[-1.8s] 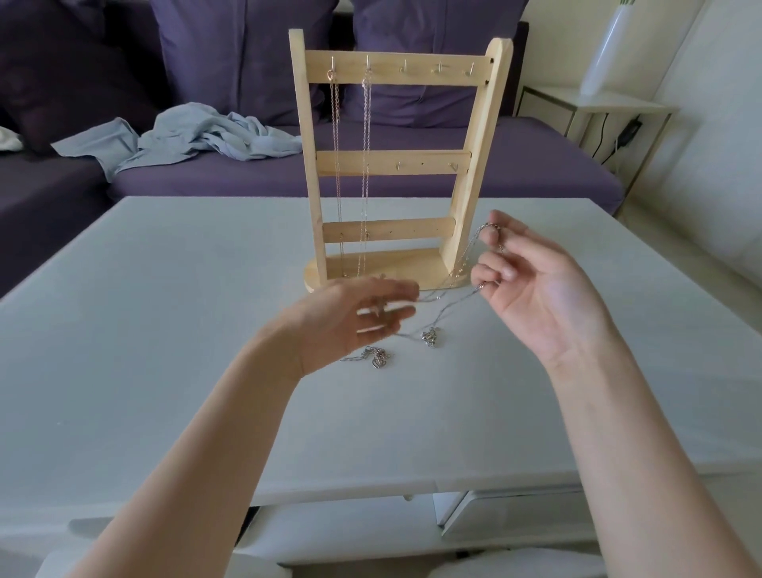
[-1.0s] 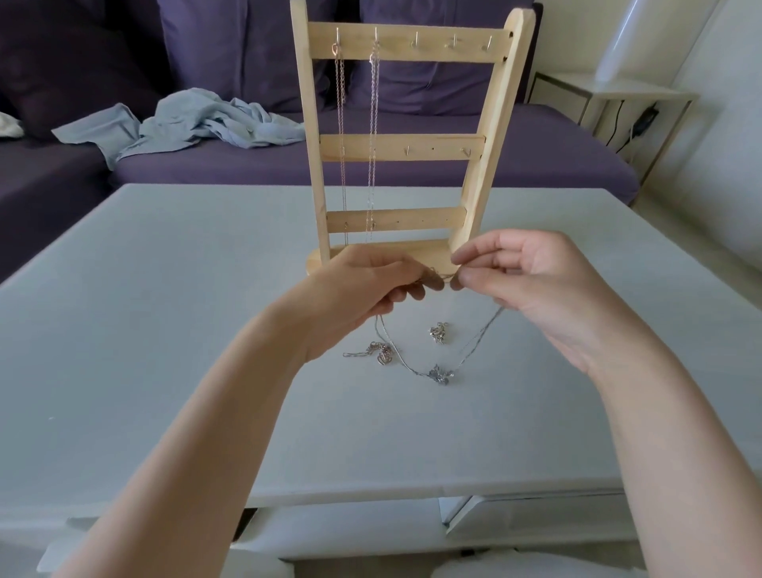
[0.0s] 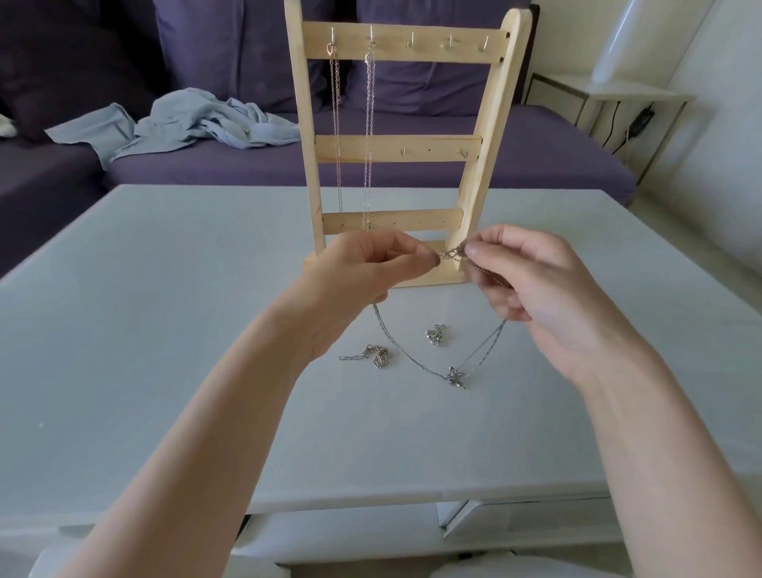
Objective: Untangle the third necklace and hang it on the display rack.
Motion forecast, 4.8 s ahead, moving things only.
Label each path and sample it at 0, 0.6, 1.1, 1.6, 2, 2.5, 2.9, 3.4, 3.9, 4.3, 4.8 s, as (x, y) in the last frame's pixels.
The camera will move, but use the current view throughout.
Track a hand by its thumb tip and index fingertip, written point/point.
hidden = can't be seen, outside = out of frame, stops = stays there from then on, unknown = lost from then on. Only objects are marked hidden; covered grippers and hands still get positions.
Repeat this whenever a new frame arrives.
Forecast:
silver necklace with star pendant: (450, 373) (449, 383) (455, 380) (454, 376) (437, 383) (391, 374) (397, 275) (410, 186) (402, 195) (404, 183) (397, 160)
left hand: (439, 265)/(436, 268) (404, 227)/(404, 237) (404, 235)/(402, 242) (431, 241)/(428, 286) (411, 229)/(401, 263) (420, 170)/(418, 205) (406, 114)/(414, 139) (382, 63)/(396, 75) (373, 77)/(395, 89) (384, 130)/(405, 136) (388, 244)/(400, 250)
right hand: (467, 249)/(461, 261) (442, 262)/(426, 260) (445, 250)/(424, 264) (475, 241)/(453, 257) (438, 252)/(447, 272) (421, 198)/(418, 209) (422, 112)/(426, 125) (422, 22)/(410, 21) (434, 32)/(419, 43) (436, 108)/(432, 71) (402, 246)/(400, 241)

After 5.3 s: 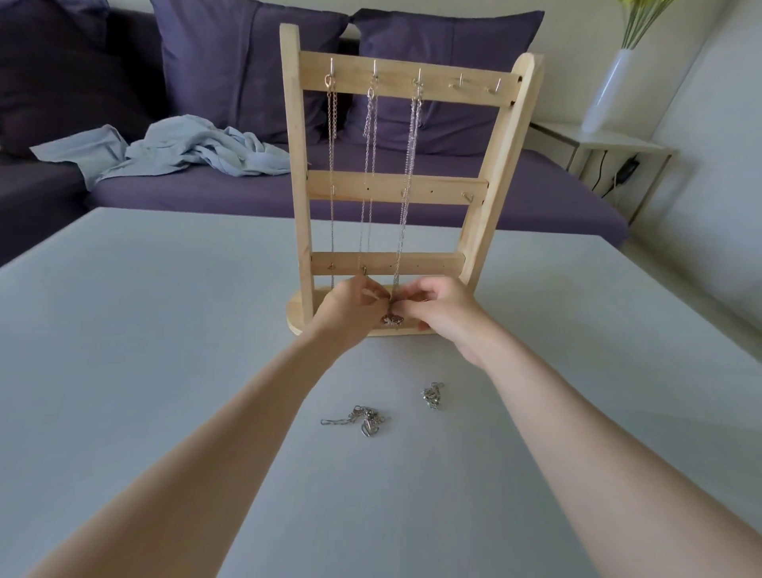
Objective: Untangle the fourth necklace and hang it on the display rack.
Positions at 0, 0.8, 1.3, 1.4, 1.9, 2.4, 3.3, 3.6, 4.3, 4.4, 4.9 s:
thin silver chain necklace: (432, 394) (432, 391) (387, 385) (387, 381) (387, 394) (399, 362) (410, 356) (398, 349) (397, 372) (414, 369) (383, 369)
left hand: (383, 302)/(388, 300) (354, 337)/(367, 330) (360, 389)/(371, 391) (356, 381)/(369, 385) (376, 373)/(382, 367) (383, 330)/(393, 327) (383, 323)/(392, 336) (388, 324)/(389, 331) (395, 336)/(385, 337) (404, 345)/(400, 344) (378, 336)/(381, 342)
right hand: (388, 306)/(388, 299) (424, 374)/(429, 371) (394, 373)/(391, 369) (397, 371)/(395, 373) (381, 367)/(380, 374) (400, 346)/(398, 345) (428, 339)/(419, 334) (397, 344)/(395, 342) (388, 353)/(410, 382) (402, 340)/(417, 364) (389, 365)/(390, 346)

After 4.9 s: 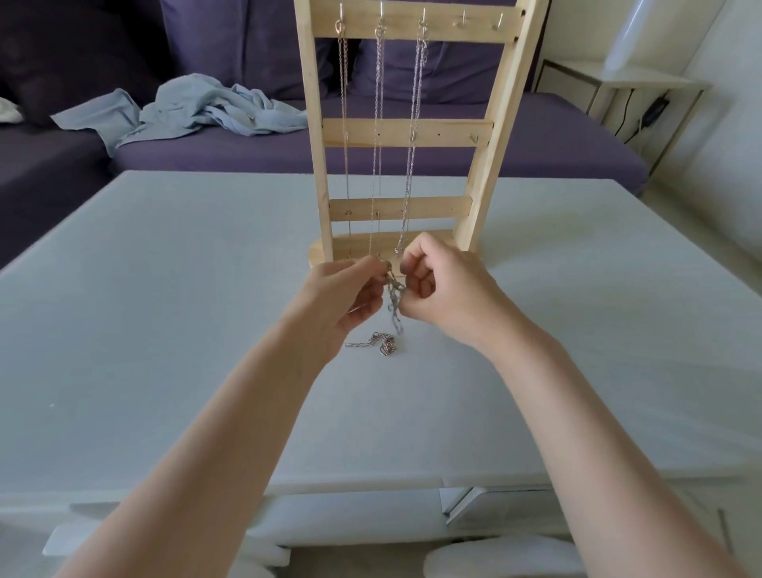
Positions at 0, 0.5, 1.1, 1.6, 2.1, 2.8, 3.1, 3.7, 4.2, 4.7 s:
thin silver chain necklace: (395, 294) (393, 292) (388, 317) (403, 304) (408, 309) (413, 288) (393, 327) (405, 306) (402, 296) (413, 308)
left hand: (391, 268)/(393, 272) (383, 284)/(380, 284) (393, 278)/(388, 293) (386, 262)/(400, 291) (415, 308)/(414, 290) (393, 285)/(398, 279) (398, 276)/(398, 287) (403, 282)/(404, 257) (404, 292)/(398, 245) (415, 298)/(415, 296)
right hand: (401, 293)/(401, 274) (393, 285)/(402, 300) (393, 322)/(397, 336) (401, 308)/(406, 304) (411, 300)/(408, 290) (440, 265)/(446, 252) (399, 323)/(399, 329) (404, 328)/(403, 322) (409, 288)/(407, 279) (420, 299)/(415, 304)

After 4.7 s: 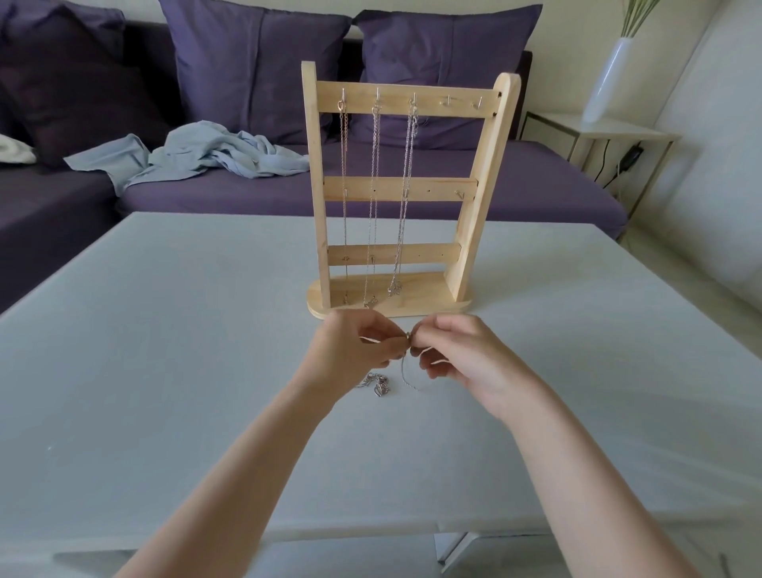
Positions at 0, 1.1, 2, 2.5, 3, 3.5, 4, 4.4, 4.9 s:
thin silver chain necklace: (407, 352) (404, 360) (407, 359) (416, 341) (417, 345) (418, 339) (400, 388) (397, 386) (410, 384)
left hand: (408, 341)/(408, 341) (410, 346)/(403, 334) (393, 324)/(391, 323) (406, 341)/(400, 346) (386, 328)/(392, 332) (384, 344)/(390, 353) (379, 368)/(416, 378) (389, 341)/(407, 339) (410, 335)/(414, 338)
right hand: (413, 342)/(409, 348) (410, 349)/(414, 330) (428, 370)/(428, 363) (431, 325)/(434, 317) (462, 309)/(464, 313) (488, 286)/(497, 293) (432, 352)/(414, 349) (421, 338)/(418, 346) (416, 341)/(415, 349)

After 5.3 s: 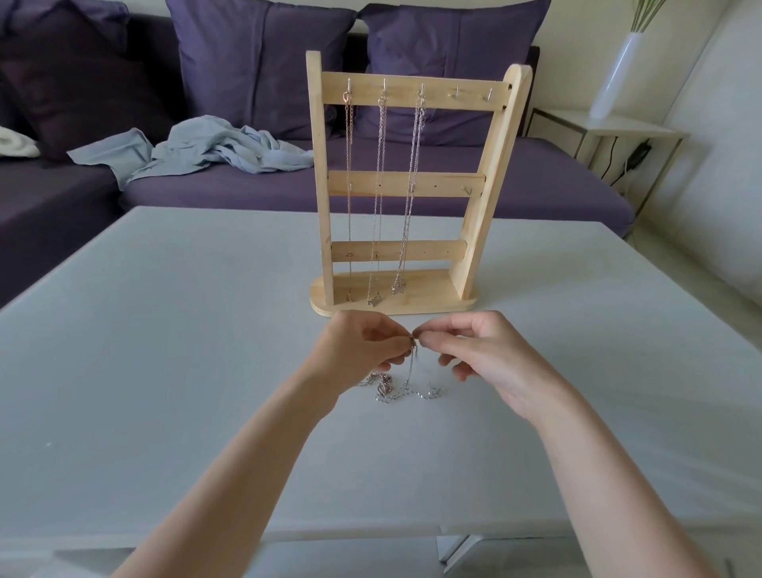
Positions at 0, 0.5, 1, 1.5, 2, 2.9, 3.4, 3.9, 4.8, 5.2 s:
thin silver chain necklace: (411, 375) (411, 374) (421, 371) (390, 314) (408, 325) (438, 366) (389, 362) (428, 375) (424, 358) (419, 376)
left hand: (410, 342)/(413, 345) (416, 343)/(404, 337) (420, 341)/(408, 338) (335, 305)/(329, 303) (367, 320)/(360, 307) (440, 333)/(452, 338) (375, 285)/(387, 288) (404, 301)/(420, 320) (402, 315)/(418, 313) (422, 296)/(436, 302)
right hand: (417, 337)/(411, 337) (415, 343)/(414, 345) (424, 330)/(429, 338) (431, 316)/(444, 324) (515, 287)/(512, 299) (433, 275)/(396, 297) (452, 324)/(440, 335) (439, 321)/(433, 326) (439, 300)/(432, 305) (428, 288)/(426, 294)

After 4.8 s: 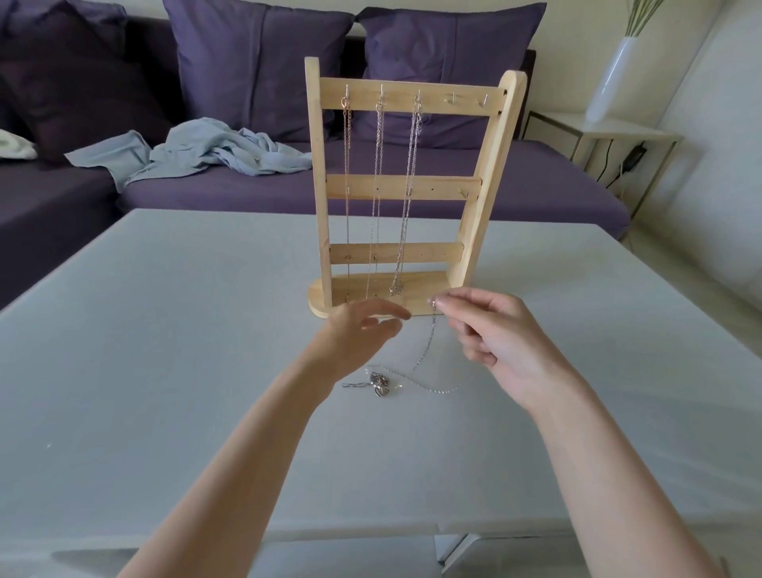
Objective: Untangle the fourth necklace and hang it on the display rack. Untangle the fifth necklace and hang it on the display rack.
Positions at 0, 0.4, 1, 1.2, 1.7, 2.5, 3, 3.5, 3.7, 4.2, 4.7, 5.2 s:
thin silver chain necklace: (420, 360) (416, 379) (432, 200) (444, 190) (441, 199) (437, 193) stops
silver link chain necklace: (376, 384) (376, 384) (376, 384) (376, 384) (376, 384) (377, 392) (389, 352) (389, 352) (397, 343) (401, 356) (415, 356) (408, 350)
left hand: (399, 318)/(415, 316) (419, 299)/(433, 305) (438, 142)/(447, 153) (436, 154)/(443, 162) (434, 176)/(439, 178) (366, 381)/(370, 376) (378, 330)/(382, 333) (361, 301)/(370, 303) (361, 303)/(369, 301) (398, 336)/(399, 333) (398, 332)/(392, 323) (406, 332)/(399, 316)
right hand: (435, 303)/(429, 308) (424, 291)/(423, 296) (458, 72)/(448, 72) (460, 78)/(454, 92) (475, 128)/(463, 124) (388, 392)/(380, 393) (395, 348)/(390, 340) (389, 342)/(380, 334) (398, 341)/(392, 341) (399, 341)/(396, 343) (411, 343)/(420, 328) (405, 337)/(412, 318)

